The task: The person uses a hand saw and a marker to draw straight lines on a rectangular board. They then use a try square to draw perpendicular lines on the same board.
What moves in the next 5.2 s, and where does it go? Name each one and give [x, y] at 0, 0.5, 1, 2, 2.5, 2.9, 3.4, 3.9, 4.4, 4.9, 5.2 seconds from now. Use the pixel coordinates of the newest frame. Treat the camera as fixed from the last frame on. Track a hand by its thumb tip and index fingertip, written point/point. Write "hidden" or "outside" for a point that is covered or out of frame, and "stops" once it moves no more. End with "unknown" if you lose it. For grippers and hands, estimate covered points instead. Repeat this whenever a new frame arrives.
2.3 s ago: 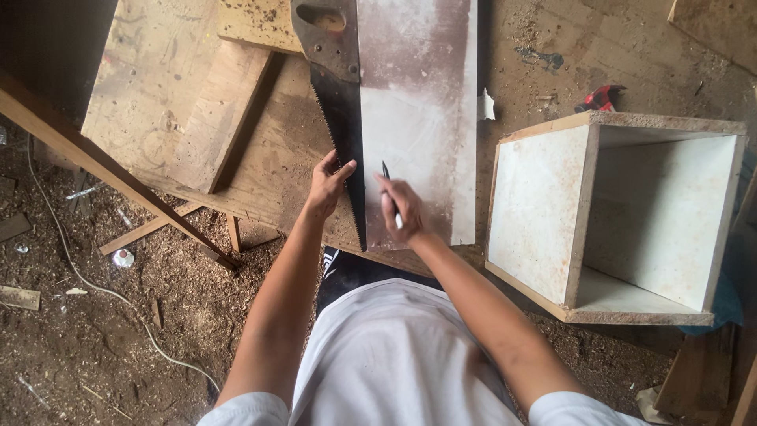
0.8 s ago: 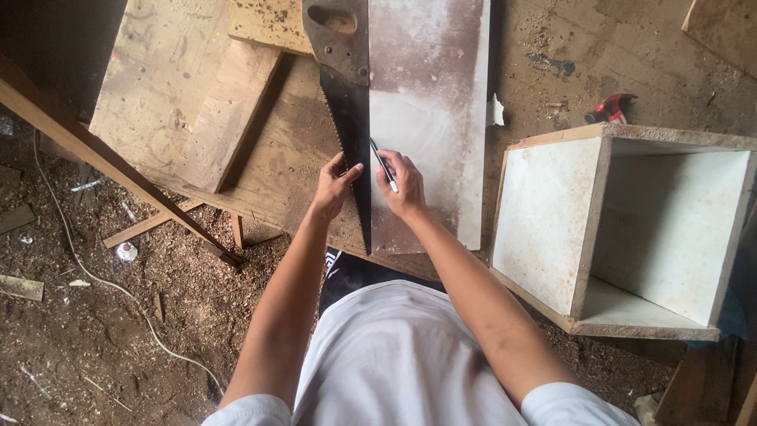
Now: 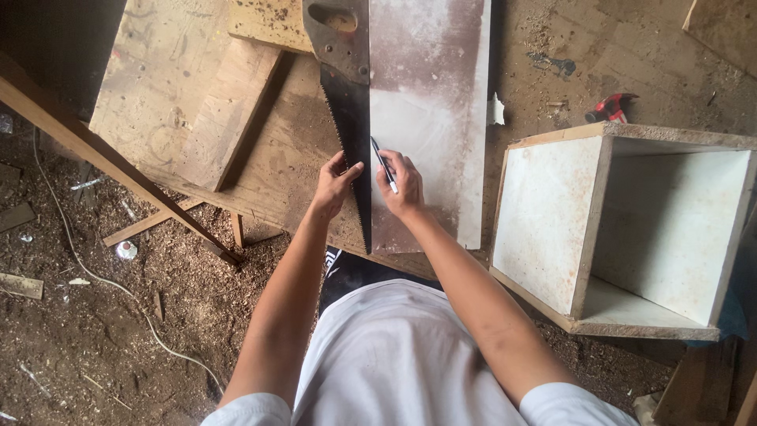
hand saw: [348, 97] [348, 100] [341, 103] [323, 136] [349, 135] [349, 168] stops
black marker with white end: [384, 164] [385, 166] [445, 175] [480, 171] [529, 212] [605, 287] [731, 316] [712, 283] outside outside [696, 296]
open white wooden box: [622, 230] [622, 230] [622, 230] [622, 230] [622, 230] [622, 230] [576, 230] [581, 213] [661, 177] [714, 177] [741, 174]
left hand: [361, 165]/[361, 152] [361, 164]/[360, 152] [351, 173]/[349, 160] [364, 194]/[360, 190] [390, 194]/[363, 186] [421, 212]/[391, 195] [589, 268]/[571, 215] [584, 264]/[585, 205] [653, 202]/[663, 137] [681, 179]/[651, 126] [499, 200]/[480, 175]
right hand: [379, 165]/[383, 151] [380, 166]/[384, 152] [438, 167]/[441, 154] [470, 168]/[472, 156] [513, 209]/[520, 195] [584, 287]/[596, 271] [709, 297]/[755, 281] [694, 273]/[714, 249] outside outside [691, 287]/[693, 257]

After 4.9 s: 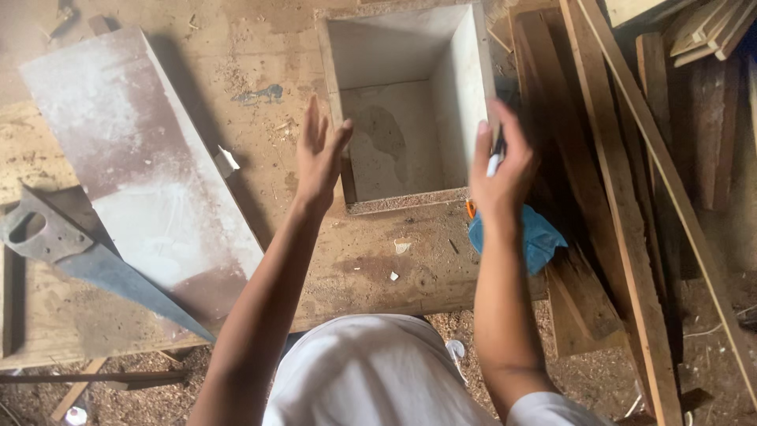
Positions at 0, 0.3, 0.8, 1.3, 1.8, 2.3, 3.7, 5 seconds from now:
hand saw: [90, 260] [90, 260] [90, 260] [82, 267] [39, 323] outside [36, 309] [31, 303]
black marker with white end: [497, 151] [301, 233] [258, 205] [268, 188] [250, 206] [234, 196] [80, 212] [118, 184]
white and maroon rectangular board: [147, 180] [147, 180] [147, 180] [153, 171] [159, 185] [147, 197] [113, 221] [159, 236]
left hand: [348, 128]/[311, 97] [226, 218]/[199, 204] [120, 285]/[109, 286] [138, 271]/[142, 270] [114, 317]/[108, 321] [94, 355]/[91, 358] [114, 303]/[118, 305] [109, 300]/[115, 305]
right hand: [486, 123]/[488, 104] [294, 228]/[270, 202] [250, 210]/[252, 195] [251, 203]/[273, 197] [236, 216]/[262, 217] [219, 213]/[242, 210] [79, 212]/[55, 196] [110, 193]/[134, 187]

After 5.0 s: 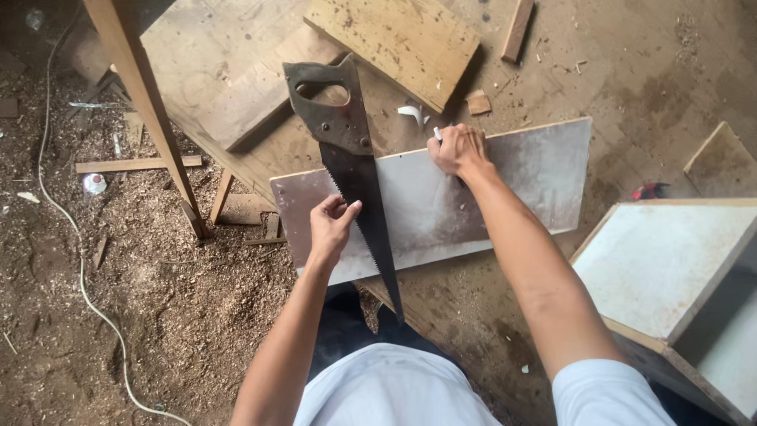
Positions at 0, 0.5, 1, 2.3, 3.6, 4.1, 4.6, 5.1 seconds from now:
hand saw: [350, 168] [369, 174] [372, 181] [372, 184] [375, 180] stops
black marker with white end: [440, 137] [436, 157] [446, 176] [410, 243] [408, 240] [402, 240] stops
white and maroon rectangular board: [435, 199] [428, 218] [427, 224] [429, 216] stops
left hand: [359, 202]/[352, 205] [371, 209]/[362, 210] [372, 209]/[359, 204] [373, 215]/[347, 187] [388, 237]/[381, 177] stops
right hand: [434, 139]/[441, 146] [430, 155]/[436, 161] [439, 168]/[431, 169] [393, 240]/[398, 246] [391, 242]/[407, 245] [390, 242]/[398, 210] stops

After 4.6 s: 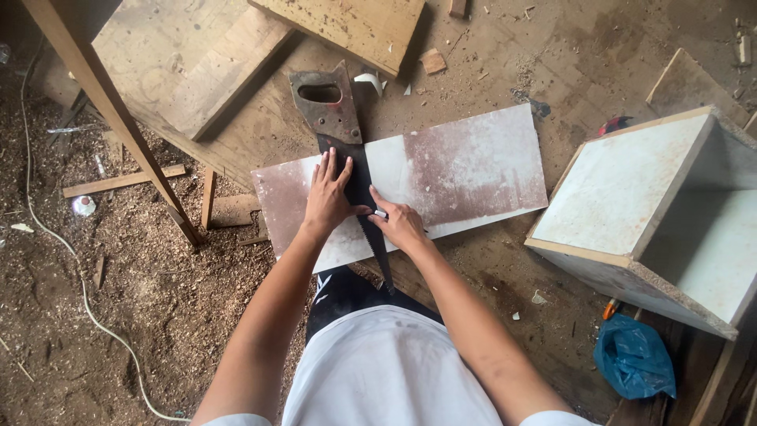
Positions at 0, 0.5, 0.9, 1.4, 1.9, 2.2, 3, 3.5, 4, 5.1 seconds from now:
black marker with white end: [381, 214] [381, 213] [379, 213] [382, 214] [381, 213] [392, 205] [401, 176] [380, 165] [378, 164] [386, 198]
right hand: [369, 219]/[370, 186] [370, 220]/[370, 187] [369, 221]/[369, 187] [369, 223]/[369, 186] [370, 223]/[369, 188] [388, 205]/[379, 188] [398, 171]/[392, 164] [374, 165]/[373, 151] [373, 164]/[372, 150] [382, 197]/[379, 184]

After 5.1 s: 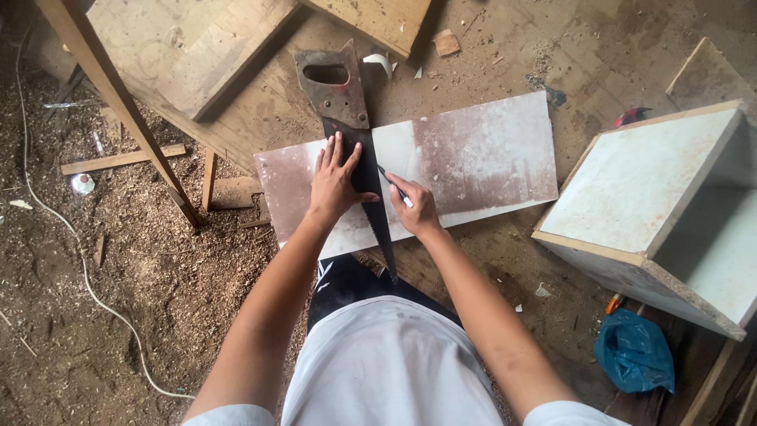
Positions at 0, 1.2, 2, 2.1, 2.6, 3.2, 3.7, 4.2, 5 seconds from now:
hand saw: [352, 144] [356, 145] [355, 151] [354, 151] [357, 144] [366, 143] [387, 145] [387, 145] [382, 157]
black marker with white end: [395, 187] [407, 249] [407, 252] [411, 260] [418, 227] [405, 218] [456, 222] [479, 204] [477, 209]
white and maroon rectangular board: [409, 173] [409, 173] [409, 173] [409, 173] [409, 173] [415, 164] [424, 169] [447, 170] [444, 166]
left hand: [377, 201]/[359, 143] [376, 196]/[361, 174] [384, 223]/[366, 182] [384, 223]/[365, 182] [373, 210]/[366, 179] [352, 127]/[343, 95] [338, 128]/[310, 127] [355, 151]/[331, 163] [338, 123]/[336, 133]
right hand: [392, 186]/[388, 173] [404, 249]/[400, 238] [401, 250]/[396, 240] [403, 253]/[399, 247] [410, 231]/[406, 222] [387, 231]/[397, 213] [439, 223]/[450, 212] [466, 202]/[472, 193] [460, 214]/[467, 203]

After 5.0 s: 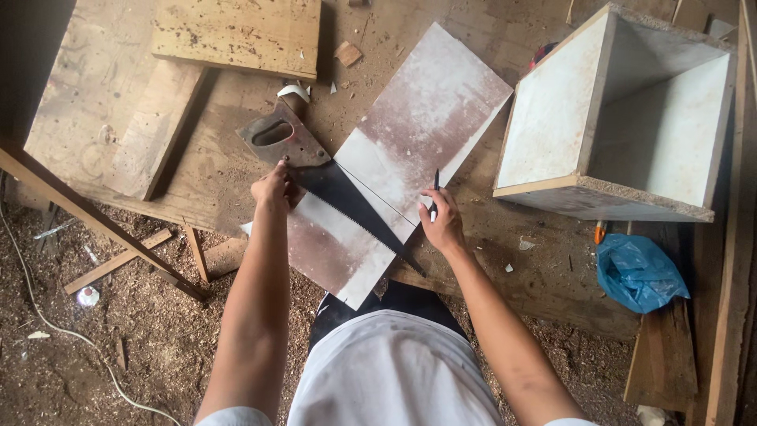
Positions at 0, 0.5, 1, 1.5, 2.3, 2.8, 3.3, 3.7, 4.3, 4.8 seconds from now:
hand saw: [319, 180] [322, 174] [314, 147] [333, 163] [351, 168] [357, 179] [389, 164] [388, 156] [388, 146] [394, 143]
black marker with white end: [435, 195] [440, 207] [440, 188] [428, 179] [433, 202] [440, 181] [444, 189] [442, 192] [442, 187] [446, 174]
white and maroon rectangular board: [389, 166] [392, 167] [391, 155] [388, 138] [395, 136] [382, 125] [379, 124] [379, 120] stops
left hand: [283, 161]/[285, 170] [281, 152]/[287, 153] [276, 115]/[276, 111] [304, 127]/[309, 127] [321, 130]/[324, 128] [324, 148]/[326, 144] [367, 122]/[368, 121] [365, 113]/[363, 115] [365, 130]/[348, 116] [392, 168]/[366, 147]
right hand: [421, 205]/[424, 192] [421, 209]/[436, 192] [397, 203]/[437, 181] [397, 190]/[425, 170] [411, 210]/[430, 195] [422, 193]/[434, 172] [428, 200]/[436, 183] [427, 205]/[431, 188] [412, 205]/[436, 177] [435, 184]/[439, 170]

